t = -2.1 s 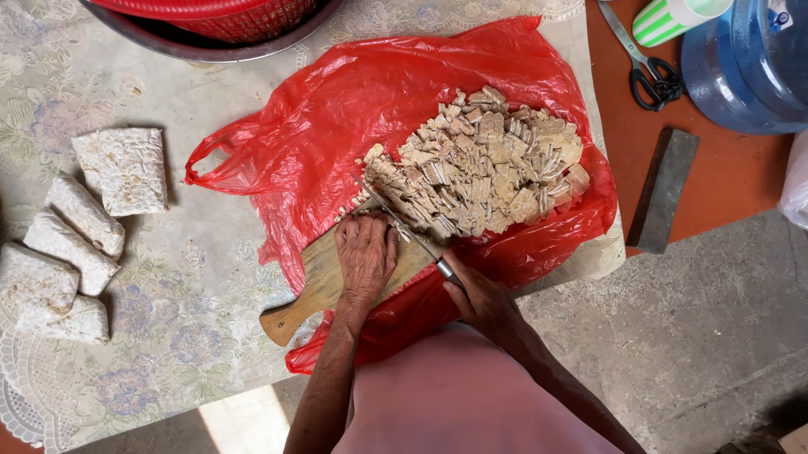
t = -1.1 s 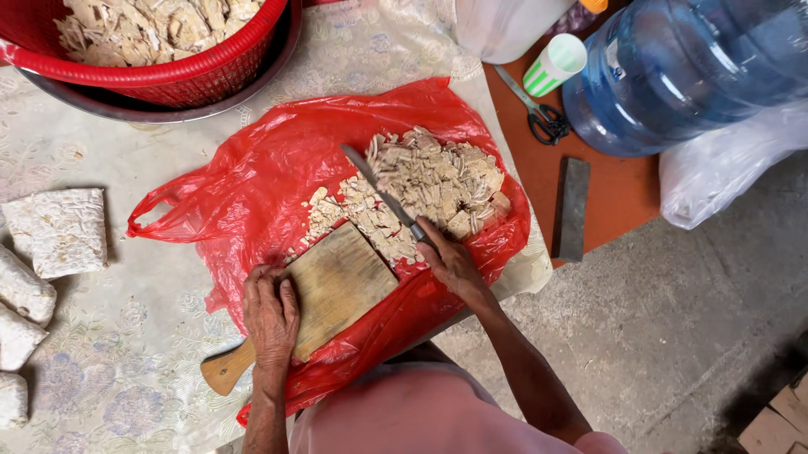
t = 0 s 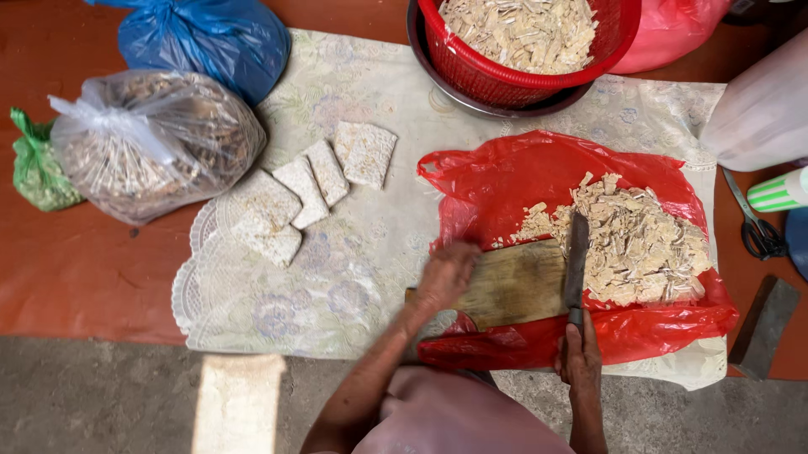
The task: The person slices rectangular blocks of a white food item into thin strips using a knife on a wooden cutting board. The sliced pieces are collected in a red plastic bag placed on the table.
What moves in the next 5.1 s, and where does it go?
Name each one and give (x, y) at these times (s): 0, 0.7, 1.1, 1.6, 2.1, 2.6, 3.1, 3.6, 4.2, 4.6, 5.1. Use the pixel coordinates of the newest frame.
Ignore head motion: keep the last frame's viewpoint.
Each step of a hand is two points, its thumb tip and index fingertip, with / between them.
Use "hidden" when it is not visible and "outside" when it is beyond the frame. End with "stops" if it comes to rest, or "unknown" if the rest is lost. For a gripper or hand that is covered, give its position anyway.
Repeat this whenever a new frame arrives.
kitchen knife: (576, 267) (525, 278) (502, 273) (496, 276) (498, 277) (460, 274) (422, 270) (514, 308) (526, 299) (528, 306) (533, 307)
stacked white tempeh blocks: (365, 154) (374, 163) (383, 162) (376, 168) (371, 170) (389, 189) (374, 228) (497, 276) (494, 273) (503, 281) (515, 288)
left hand: (479, 248)/(484, 240) (388, 156)/(378, 95) (398, 160)/(393, 105) (398, 162)/(352, 110) (391, 163)/(350, 121) (401, 176)/(352, 132) (376, 213)/(331, 187) (494, 275)/(464, 237) (468, 260)/(449, 236) (488, 272)/(468, 242) (444, 307)/(441, 285)
right hand: (571, 316)/(584, 298) (521, 320)/(536, 304) (504, 316)/(512, 293) (502, 319)/(507, 296) (504, 321)/(508, 298) (477, 326)/(485, 294) (450, 328)/(452, 294) (537, 375)/(545, 347) (550, 358)/(551, 331) (547, 360)/(549, 332) (557, 361)/(556, 336)

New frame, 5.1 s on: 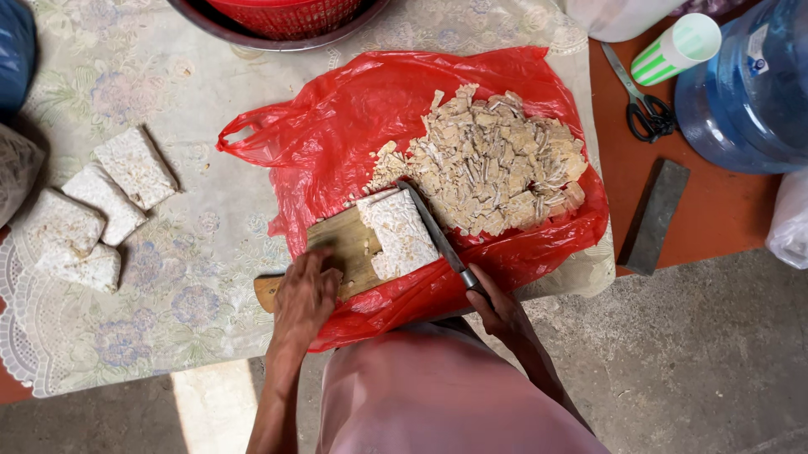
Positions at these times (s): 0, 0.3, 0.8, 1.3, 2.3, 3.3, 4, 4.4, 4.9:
kitchen knife: (441, 240) (447, 235) (447, 236) (441, 241) (447, 264) (451, 256) (423, 238) (424, 234) (426, 223)
left hand: (333, 268)/(327, 246) (340, 277)/(331, 248) (363, 253)/(350, 227) (369, 252)/(364, 237) (381, 238)/(373, 203) (365, 240)/(352, 212) (365, 252)/(349, 225) (390, 244)/(367, 215) (413, 258)/(387, 210)
right hand: (469, 289)/(471, 262) (477, 282)/(477, 255) (473, 283)/(475, 254) (470, 294)/(475, 265) (480, 335)/(485, 305) (480, 314)/(486, 284) (453, 294)/(457, 263) (452, 293)/(457, 262) (459, 279)/(463, 247)

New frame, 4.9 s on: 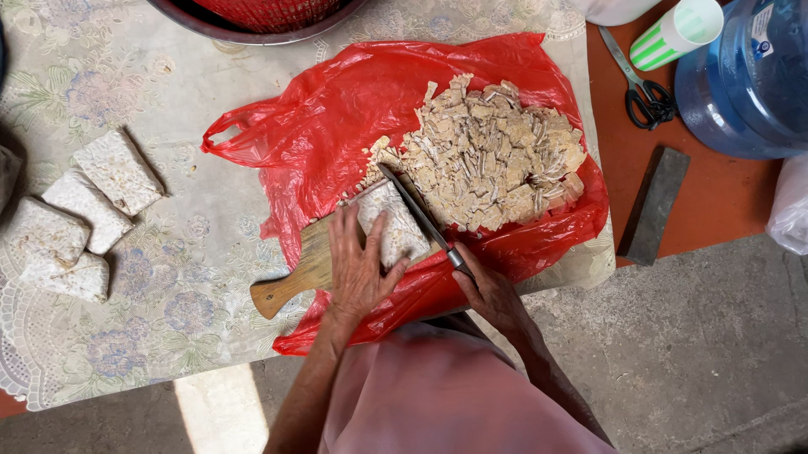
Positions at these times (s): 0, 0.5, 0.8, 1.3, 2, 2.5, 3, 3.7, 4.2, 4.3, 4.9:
kitchen knife: (423, 218) (421, 219) (420, 215) (421, 255) (405, 243) (406, 240) (417, 314) (447, 282) (463, 297) (466, 292) (478, 267)
left hand: (410, 255)/(383, 207) (403, 271)/(405, 215) (414, 267)/(403, 209) (391, 247)/(382, 217) (394, 247)/(383, 219) (398, 248)/(386, 217) (409, 208)/(412, 196) (380, 208)/(370, 199) (394, 253)/(382, 195) (387, 259)/(385, 201) (381, 256)/(390, 200)
right hand: (458, 274)/(461, 241) (452, 275)/(456, 244) (453, 273)/(457, 242) (457, 317)/(461, 283) (434, 301)/(438, 265) (428, 289)/(432, 256) (464, 376)/(461, 340) (494, 319)/(484, 285) (519, 342)/(509, 305) (520, 338)/(513, 302) (508, 336)/(514, 302)

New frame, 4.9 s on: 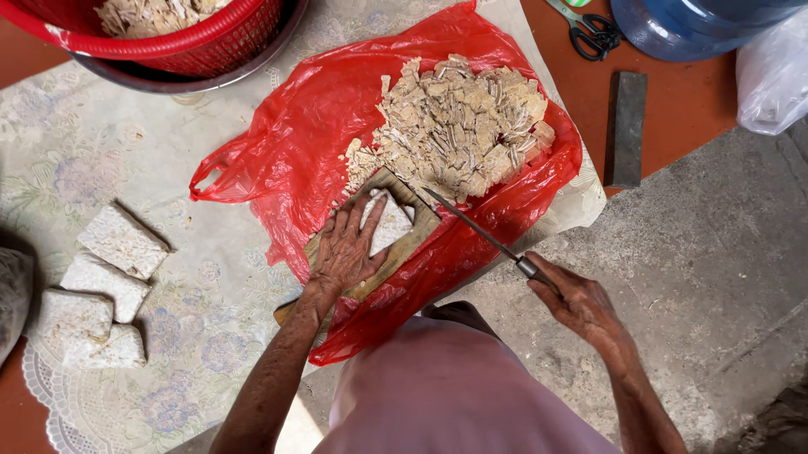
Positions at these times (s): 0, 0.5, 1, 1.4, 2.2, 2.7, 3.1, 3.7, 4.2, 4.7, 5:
kitchen knife: (482, 233) (450, 211) (469, 268) (467, 231) (410, 196) (420, 194) (414, 195) (441, 234) (448, 238) (446, 239) (406, 207)
stacked white tempeh blocks: (384, 221) (381, 219) (380, 216) (384, 215) (391, 210) (397, 202) (392, 208) (387, 223) stops
left hand: (388, 249)/(382, 194) (389, 247)/(375, 190) (384, 244)/(366, 181) (387, 242)/(368, 182) (400, 236)/(383, 183) (416, 221)/(383, 170) (410, 226)/(389, 183) (411, 235)/(393, 203) stops
right hand: (528, 289)/(524, 255) (491, 244)/(485, 214) (513, 337)/(501, 316) (509, 285)/(511, 254) (442, 244)/(445, 211) (443, 238)/(446, 204) (451, 242)/(450, 208) (485, 281)/(480, 247) (494, 285)/(489, 247) (494, 285)/(487, 250) (447, 247)/(440, 216)

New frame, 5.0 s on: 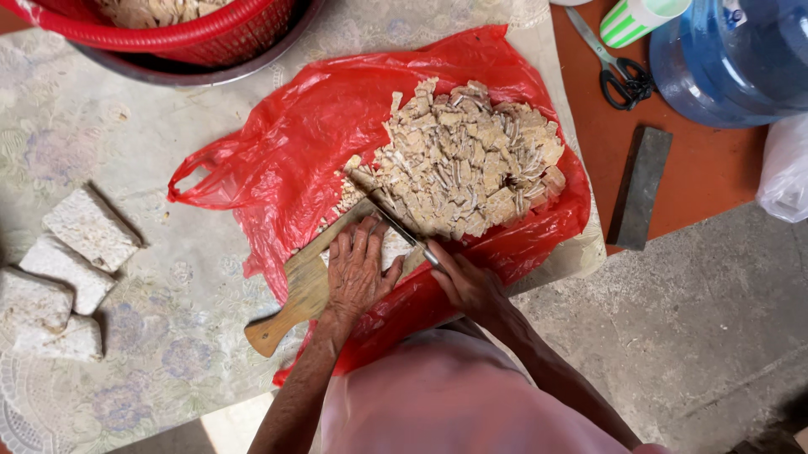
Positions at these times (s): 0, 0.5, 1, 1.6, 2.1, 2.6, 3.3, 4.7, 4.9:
kitchen knife: (399, 227) (401, 230) (402, 230) (432, 268) (423, 255) (411, 239) (427, 268) (424, 262) (419, 259)
right hand: (436, 275)/(433, 242) (436, 280)/(435, 248) (434, 278)/(433, 248) (479, 325)/(476, 290) (462, 306)/(459, 271) (452, 292)/(448, 258) (467, 320)/(464, 287) (468, 317)/(465, 282) (454, 308)/(452, 276)

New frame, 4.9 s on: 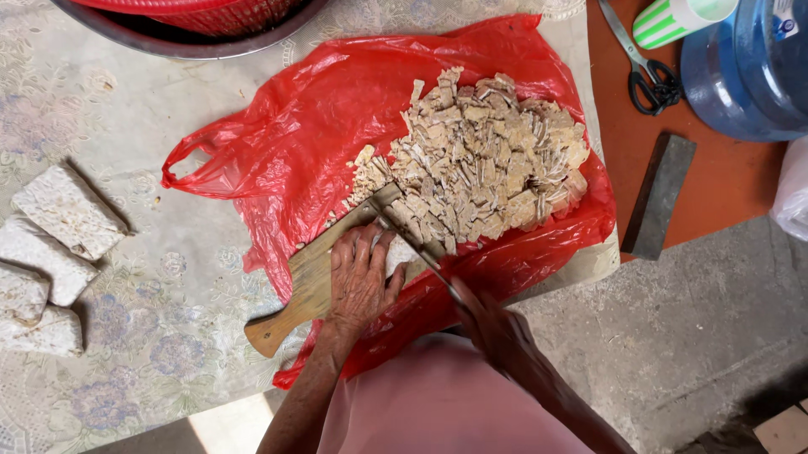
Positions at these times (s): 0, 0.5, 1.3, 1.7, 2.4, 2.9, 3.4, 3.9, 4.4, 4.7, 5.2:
kitchen knife: (422, 255) (421, 255) (407, 227) (398, 224) (396, 235) (413, 212) (411, 211) (441, 257) (435, 243) (413, 223) (414, 227)
stacked white tempeh blocks: (383, 252) (381, 250) (381, 245) (380, 248) (376, 247) (376, 241) (390, 227) (393, 236) stops
left hand: (401, 267)/(389, 231) (402, 264)/(388, 229) (404, 258)/(386, 225) (403, 259)/(385, 225) (390, 263)/(376, 227) (389, 264)/(379, 218) (402, 250)/(397, 200) (410, 251)/(395, 215) stops
right hand: (456, 307)/(456, 274) (464, 313)/(462, 281) (453, 287)/(451, 253) (440, 280)/(438, 250) (432, 287)/(430, 257) (452, 270)/(456, 239) (448, 268)/(451, 237) (482, 313)/(484, 277) (472, 294)/(469, 260) (452, 275)/(453, 244) (456, 281)/(452, 249)

